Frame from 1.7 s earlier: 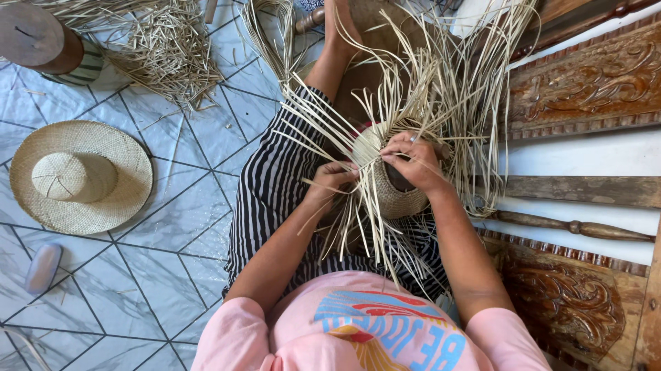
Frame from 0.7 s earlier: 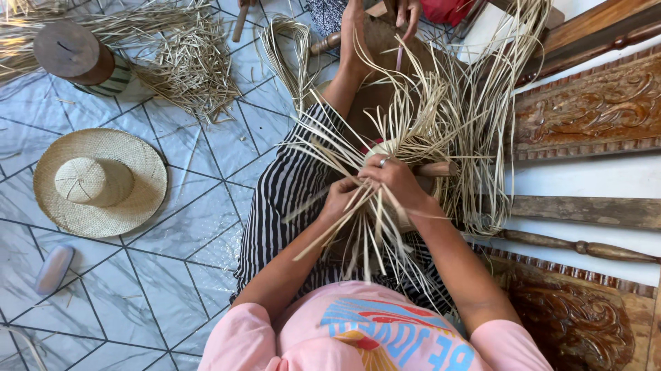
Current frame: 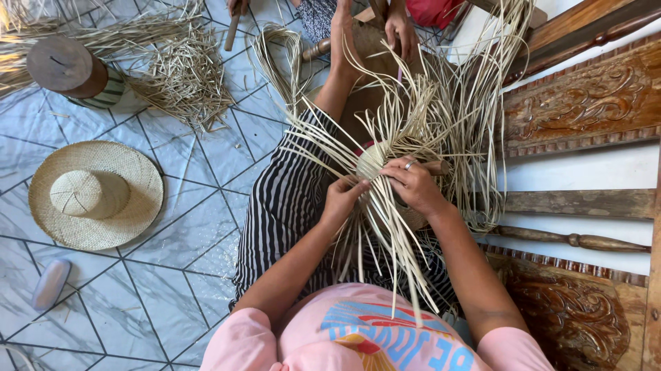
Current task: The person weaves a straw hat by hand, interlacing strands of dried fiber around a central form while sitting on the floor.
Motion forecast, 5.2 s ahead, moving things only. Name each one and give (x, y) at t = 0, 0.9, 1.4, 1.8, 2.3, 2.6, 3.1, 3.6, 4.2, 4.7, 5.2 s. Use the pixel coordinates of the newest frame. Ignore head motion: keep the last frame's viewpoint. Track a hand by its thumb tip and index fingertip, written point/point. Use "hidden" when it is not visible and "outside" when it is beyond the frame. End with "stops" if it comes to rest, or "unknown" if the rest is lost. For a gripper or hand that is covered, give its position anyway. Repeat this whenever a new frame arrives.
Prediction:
right hand: (386, 177)/(379, 173) (369, 192)/(368, 192) (355, 183)/(354, 179) (372, 192)/(368, 192) (382, 176)/(382, 170) (373, 186)/(371, 186) (370, 181)/(371, 182) (370, 186)/(371, 182) (384, 173)/(383, 172) (366, 171)/(365, 175) (385, 181)/(383, 180)

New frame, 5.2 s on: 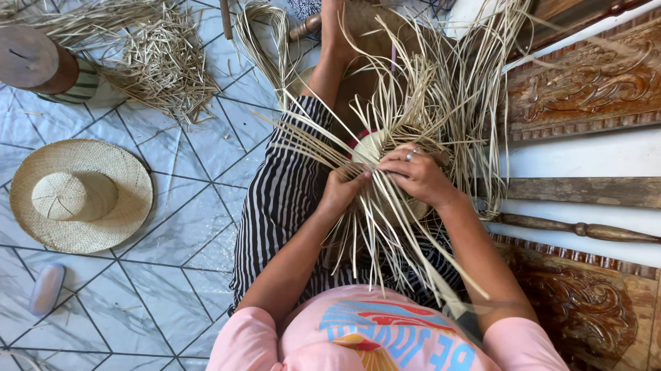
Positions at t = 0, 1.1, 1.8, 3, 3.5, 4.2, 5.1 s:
right hand: (382, 176)/(380, 175) (380, 177)/(381, 180) (372, 174)/(373, 166) (381, 175)/(379, 167) (357, 158)/(363, 161) (362, 170)/(367, 164) (365, 158)/(368, 153)

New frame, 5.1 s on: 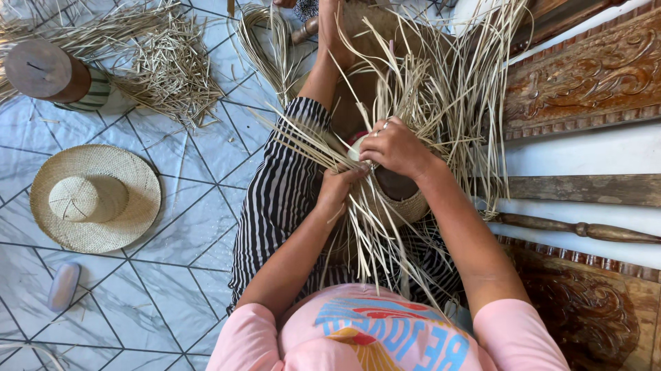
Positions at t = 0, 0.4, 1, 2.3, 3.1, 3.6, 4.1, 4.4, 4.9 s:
right hand: (359, 158)/(362, 153) (360, 165)/(367, 160) (394, 184)/(389, 180) (320, 125)/(305, 103) (357, 153)/(358, 151) (366, 157)/(365, 155) (356, 152)/(361, 152) (370, 109)/(373, 102) (346, 179)/(351, 170)

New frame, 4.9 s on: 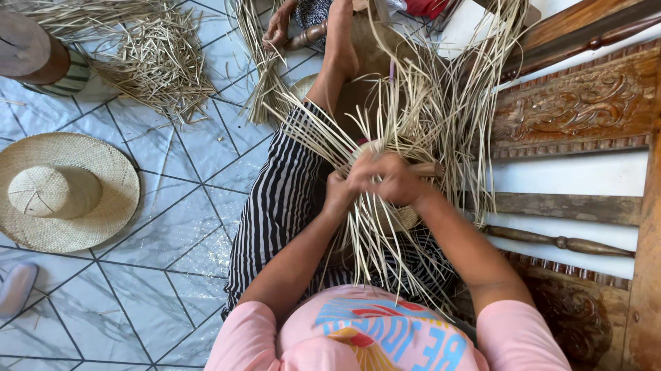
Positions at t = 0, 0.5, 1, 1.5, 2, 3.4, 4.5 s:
left hand: (372, 173)/(365, 176) (349, 164)/(350, 177) (350, 170)/(347, 169) (342, 168)/(343, 172) (384, 179)/(376, 178) (371, 172)/(370, 174) (353, 170)/(336, 178)
right hand: (355, 185)/(361, 176) (349, 253)/(346, 251) (367, 250)/(366, 247) (414, 175)/(431, 154) (410, 174)/(418, 164) (411, 172)/(422, 169) (420, 177)/(419, 171)

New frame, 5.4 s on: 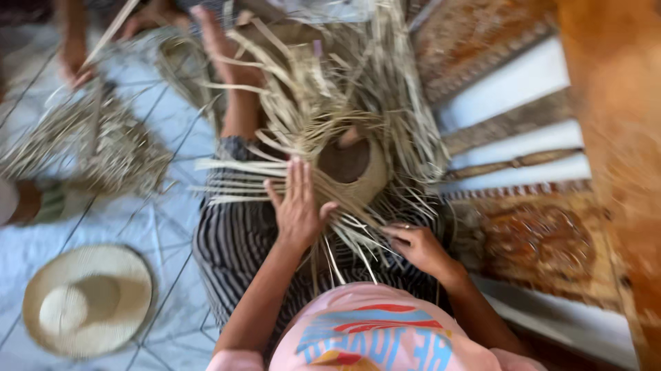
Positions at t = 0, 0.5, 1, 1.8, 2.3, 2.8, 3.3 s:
bundle of long straw strands: (403, 91) (403, 91) (403, 91) (392, 65) (402, 69) (403, 97) (397, 97)
left hand: (341, 204)/(313, 164) (346, 208)/(330, 165) (346, 200)/(332, 162) (350, 213)/(345, 172) (301, 233)/(303, 207) (385, 241)/(394, 234) (420, 226)/(422, 220)
right hand: (390, 239)/(381, 229) (453, 235)/(445, 225) (433, 123)/(428, 118) (435, 124)/(425, 131) (440, 173)/(439, 180) (450, 231)/(447, 228) (427, 239)/(427, 236)

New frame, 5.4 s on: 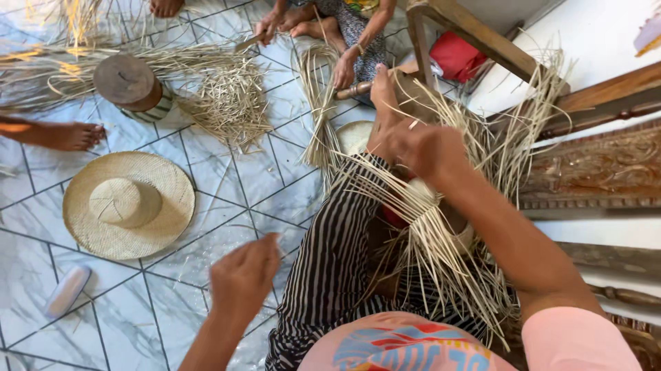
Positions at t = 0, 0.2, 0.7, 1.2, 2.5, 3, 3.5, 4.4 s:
single straw strand: (336, 187) (314, 177) (418, 231) (536, 244) (477, 209) (440, 261) (458, 257) (456, 231)
left hand: (271, 244)/(273, 240) (176, 254)/(174, 262) (379, 248)/(373, 254) (516, 252)/(517, 249) (365, 260)/(363, 262) (414, 271)/(416, 269) (456, 252)/(458, 243) (412, 256)/(416, 258)
right hand: (411, 106)/(403, 97) (480, 88)/(474, 92) (468, 216)/(453, 216) (544, 245)/(532, 240) (611, 164)/(604, 161) (464, 251)/(458, 245) (459, 255)/(455, 253) (504, 202)/(493, 189)

